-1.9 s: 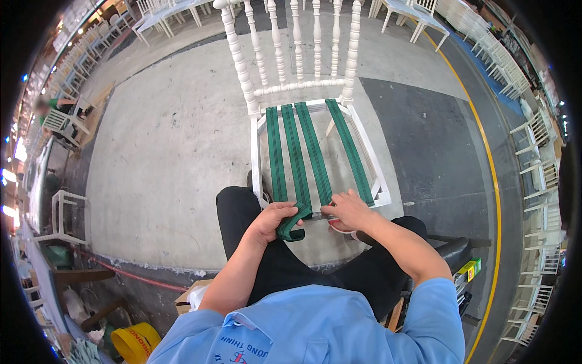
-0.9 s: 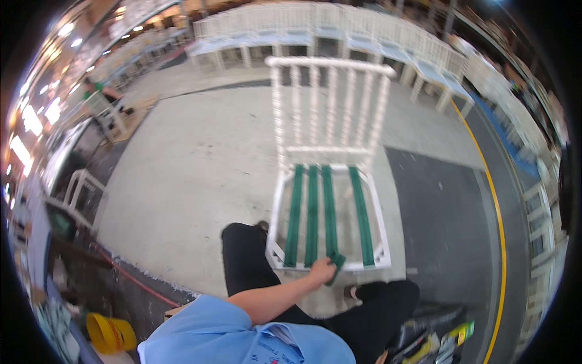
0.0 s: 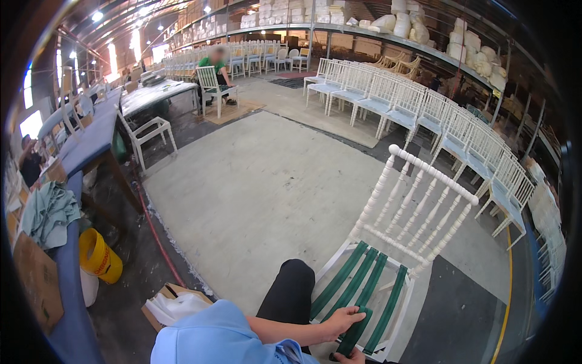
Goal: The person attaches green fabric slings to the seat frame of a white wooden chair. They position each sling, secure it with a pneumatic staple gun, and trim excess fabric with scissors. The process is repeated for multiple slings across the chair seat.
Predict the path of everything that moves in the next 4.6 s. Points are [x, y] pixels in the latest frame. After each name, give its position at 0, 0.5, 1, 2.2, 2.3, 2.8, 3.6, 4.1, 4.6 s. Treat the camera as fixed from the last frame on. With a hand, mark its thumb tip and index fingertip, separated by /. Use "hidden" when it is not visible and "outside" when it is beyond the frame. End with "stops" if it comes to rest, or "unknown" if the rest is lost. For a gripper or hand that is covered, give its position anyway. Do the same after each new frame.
green fabric sling strip: [355, 331] [359, 336] [360, 339] [366, 329] [369, 325] [373, 310] [389, 268] stops
left hand: [365, 315]/[366, 318] [359, 339]/[354, 341] [368, 326]/[367, 326] [372, 318]/[373, 312] [373, 313]/[375, 307] [379, 285]/[384, 277] [383, 280]/[390, 267] stops
right hand: [336, 354]/[339, 346] [360, 338]/[361, 335] [370, 331]/[371, 331] [378, 320]/[381, 316] [381, 316]/[384, 312] [393, 274]/[394, 274] [394, 265]/[395, 265] outside outside

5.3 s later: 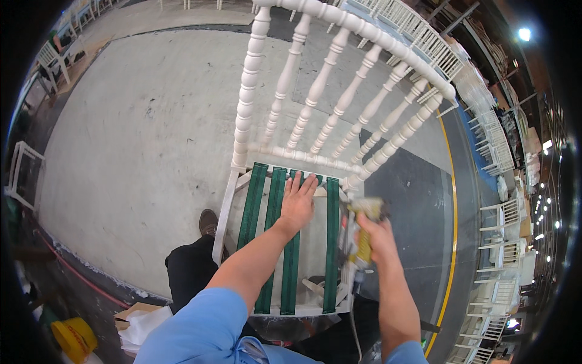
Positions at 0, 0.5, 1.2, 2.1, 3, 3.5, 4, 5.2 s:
green fabric sling strip: [316, 180] [316, 181] [313, 180] [312, 181] [302, 175] [307, 219] [299, 245] [306, 232]
yellow pneumatic staple gun: [361, 233] [324, 194] [318, 192] [317, 193] [416, 356] outside outside outside
left hand: [310, 199]/[316, 178] [312, 200]/[317, 179] [311, 198]/[315, 180] [308, 200]/[309, 194] [307, 182]/[304, 182] [315, 194]/[318, 206] [301, 292]/[305, 300] [313, 303]/[312, 311]
right hand: [358, 213]/[356, 211] [327, 182]/[329, 187] [322, 181]/[323, 186] [323, 182]/[324, 187] [425, 350]/[419, 343] [390, 352]/[379, 352] [358, 305]/[350, 300] [298, 279]/[291, 288]

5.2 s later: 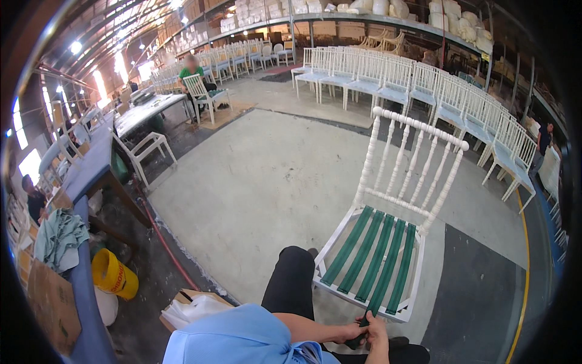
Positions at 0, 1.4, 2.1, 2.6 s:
left hand: [374, 326]/[370, 335] [369, 317]/[387, 296] [366, 316]/[382, 299] [369, 317]/[388, 297]
right hand: [369, 309]/[360, 317] [359, 316]/[358, 319] [377, 316]/[363, 312] [378, 311]/[368, 301]

